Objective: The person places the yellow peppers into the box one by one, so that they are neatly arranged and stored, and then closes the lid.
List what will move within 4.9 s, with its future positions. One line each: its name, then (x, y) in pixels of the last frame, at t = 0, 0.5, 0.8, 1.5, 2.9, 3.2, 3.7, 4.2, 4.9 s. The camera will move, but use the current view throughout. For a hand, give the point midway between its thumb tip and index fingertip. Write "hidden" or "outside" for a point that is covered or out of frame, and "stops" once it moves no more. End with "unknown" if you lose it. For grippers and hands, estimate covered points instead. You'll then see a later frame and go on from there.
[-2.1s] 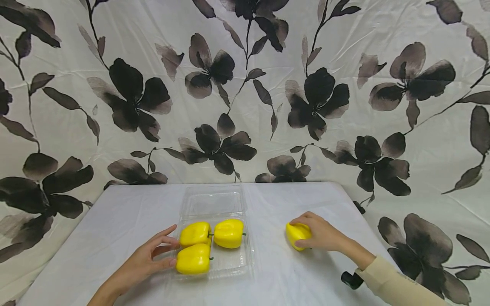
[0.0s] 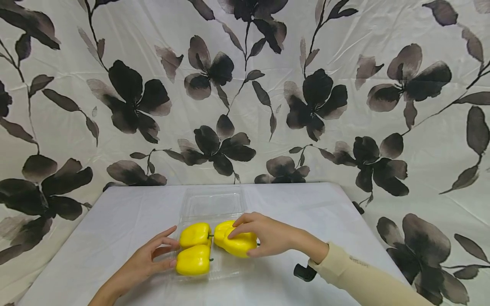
yellow bell pepper: (240, 242) (233, 249) (232, 252) (230, 256) stops
right hand: (232, 244) (226, 250) (224, 253) (223, 257) (220, 262) (221, 262) (221, 262) (221, 261) (223, 259)

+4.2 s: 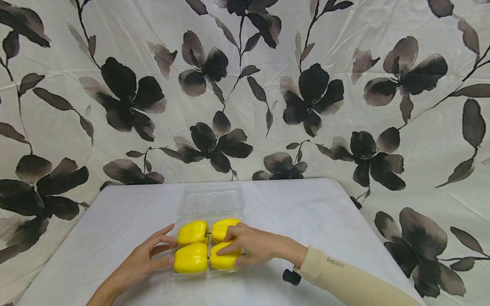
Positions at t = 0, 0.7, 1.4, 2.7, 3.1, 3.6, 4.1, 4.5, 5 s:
right hand: (219, 258) (221, 256) (226, 226) (234, 193) (235, 193) (234, 194) (234, 191) (234, 189) (234, 186)

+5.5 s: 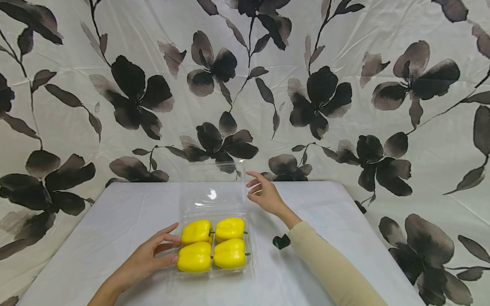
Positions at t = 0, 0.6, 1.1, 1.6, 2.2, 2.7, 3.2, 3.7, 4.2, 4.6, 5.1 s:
clear plastic clamshell box: (214, 227) (214, 227) (214, 229) (214, 231) (213, 234) (213, 239) (213, 240) (212, 242) stops
left hand: (176, 246) (176, 247) (176, 247) (176, 246) (175, 247) (176, 246) (175, 245) (174, 245) (169, 243) (164, 237) (168, 244)
right hand: (240, 183) (243, 181) (243, 188) (245, 197) (247, 206) (249, 218) (250, 229) (250, 238) (250, 244) (249, 246) (247, 249)

